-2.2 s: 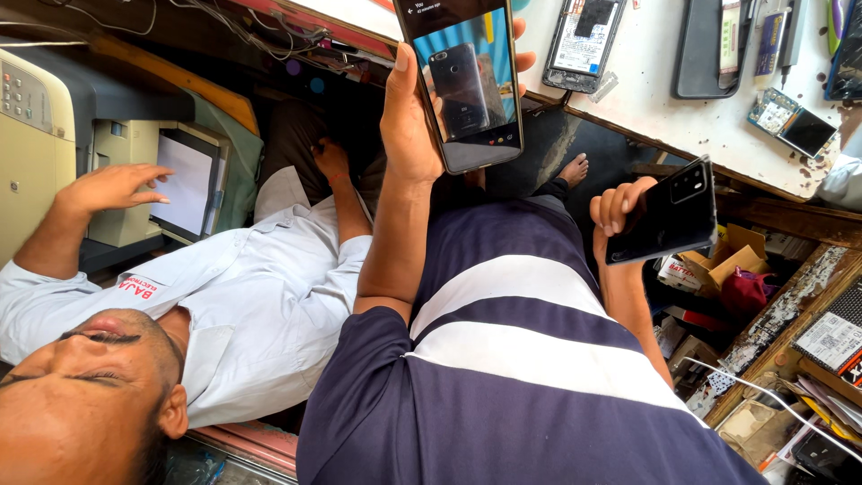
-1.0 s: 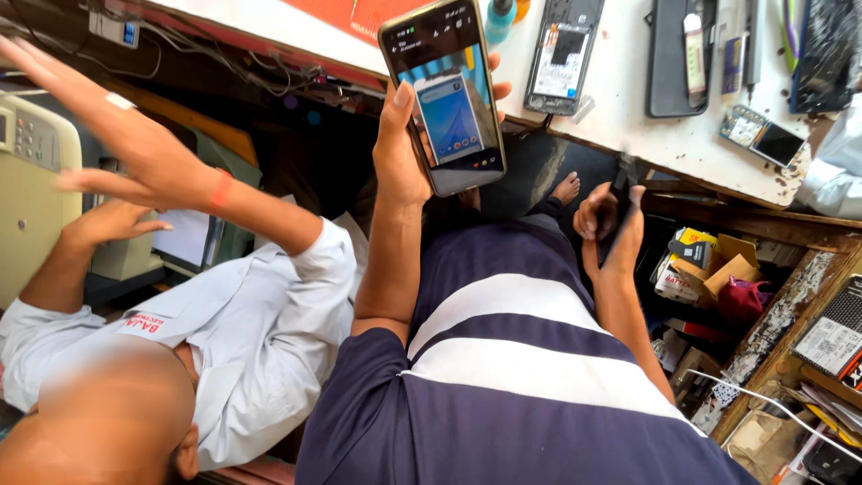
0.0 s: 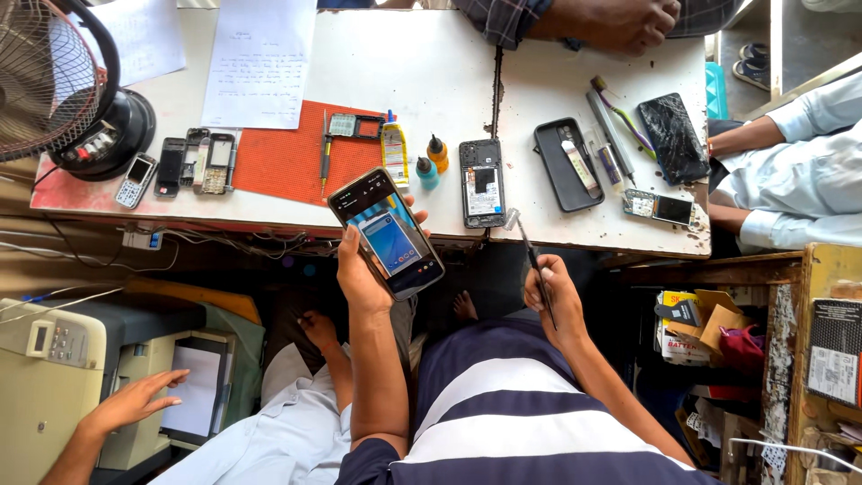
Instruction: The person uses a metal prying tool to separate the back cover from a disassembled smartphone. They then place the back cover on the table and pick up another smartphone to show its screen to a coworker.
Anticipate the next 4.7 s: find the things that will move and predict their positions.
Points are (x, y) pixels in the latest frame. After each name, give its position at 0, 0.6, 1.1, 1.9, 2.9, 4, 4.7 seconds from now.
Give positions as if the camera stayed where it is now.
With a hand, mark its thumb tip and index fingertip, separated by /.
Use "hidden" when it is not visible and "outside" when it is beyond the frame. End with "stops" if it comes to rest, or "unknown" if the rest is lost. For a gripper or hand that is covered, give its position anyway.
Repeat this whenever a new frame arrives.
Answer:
black smartphone with working screen: (387, 234) (390, 234) (337, 202) (382, 71) (411, 64) (426, 78) (426, 78)
grey phone back cover: (537, 272) (530, 279) (544, 285) (573, 290) (587, 290) (524, 301) (521, 297)
left hand: (348, 228)/(384, 191) (351, 227)/(387, 192) (288, 205)/(313, 165) (386, 81)/(335, 52) (413, 101)/(368, 76) (544, 317)/(524, 243) (532, 298)/(514, 231)
right hand: (545, 270)/(536, 267) (538, 275)/(531, 273) (545, 271)/(541, 284) (572, 275)/(563, 289) (584, 276)/(578, 293) (532, 283)/(523, 288) (535, 278)/(538, 287)

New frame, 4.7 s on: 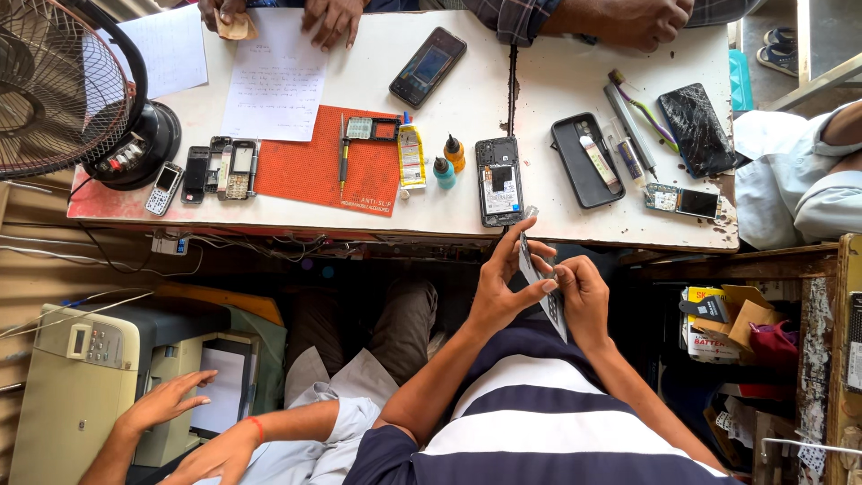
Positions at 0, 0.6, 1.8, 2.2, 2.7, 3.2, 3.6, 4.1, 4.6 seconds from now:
grey phone back cover: (543, 286) (514, 279) (537, 286) (515, 281) (510, 269) (516, 280) (517, 291) (524, 293) (510, 298)
left hand: (554, 285)/(534, 219) (514, 258)/(507, 209) (562, 297)/(552, 229) (491, 243)/(512, 210) (471, 231)/(517, 211) (504, 257)/(530, 228) (526, 248)/(545, 241) (534, 247)/(545, 256) (506, 246)/(532, 253)
right hand: (558, 266)/(561, 276) (560, 268)/(561, 274) (538, 297)/(549, 289) (559, 286)/(556, 285) (565, 274)/(559, 285) (542, 240)/(546, 220) (561, 247)/(552, 234) (560, 246)/(554, 241) (609, 227)/(606, 230)

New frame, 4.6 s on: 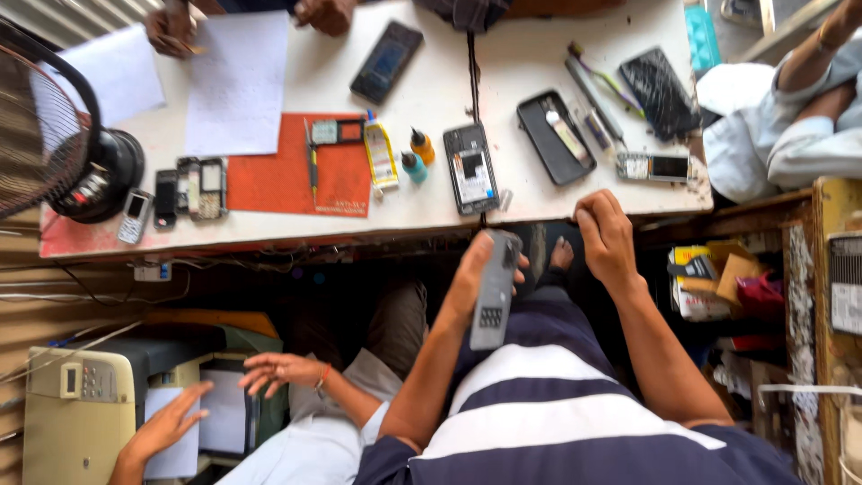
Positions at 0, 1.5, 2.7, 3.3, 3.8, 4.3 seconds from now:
grey phone back cover: (494, 290) (513, 263) (504, 282) (503, 287) (508, 289) (487, 262)
left hand: (484, 238)/(512, 242) (523, 256)/(519, 230) (509, 251)/(516, 230) (518, 257)/(521, 236) (521, 260)/(528, 240) (458, 227)/(493, 209)
right hand: (584, 208)/(581, 212) (521, 237)/(530, 231) (551, 223)/(552, 229) (526, 243)/(524, 232) (545, 236)/(545, 229) (562, 240)/(555, 253)

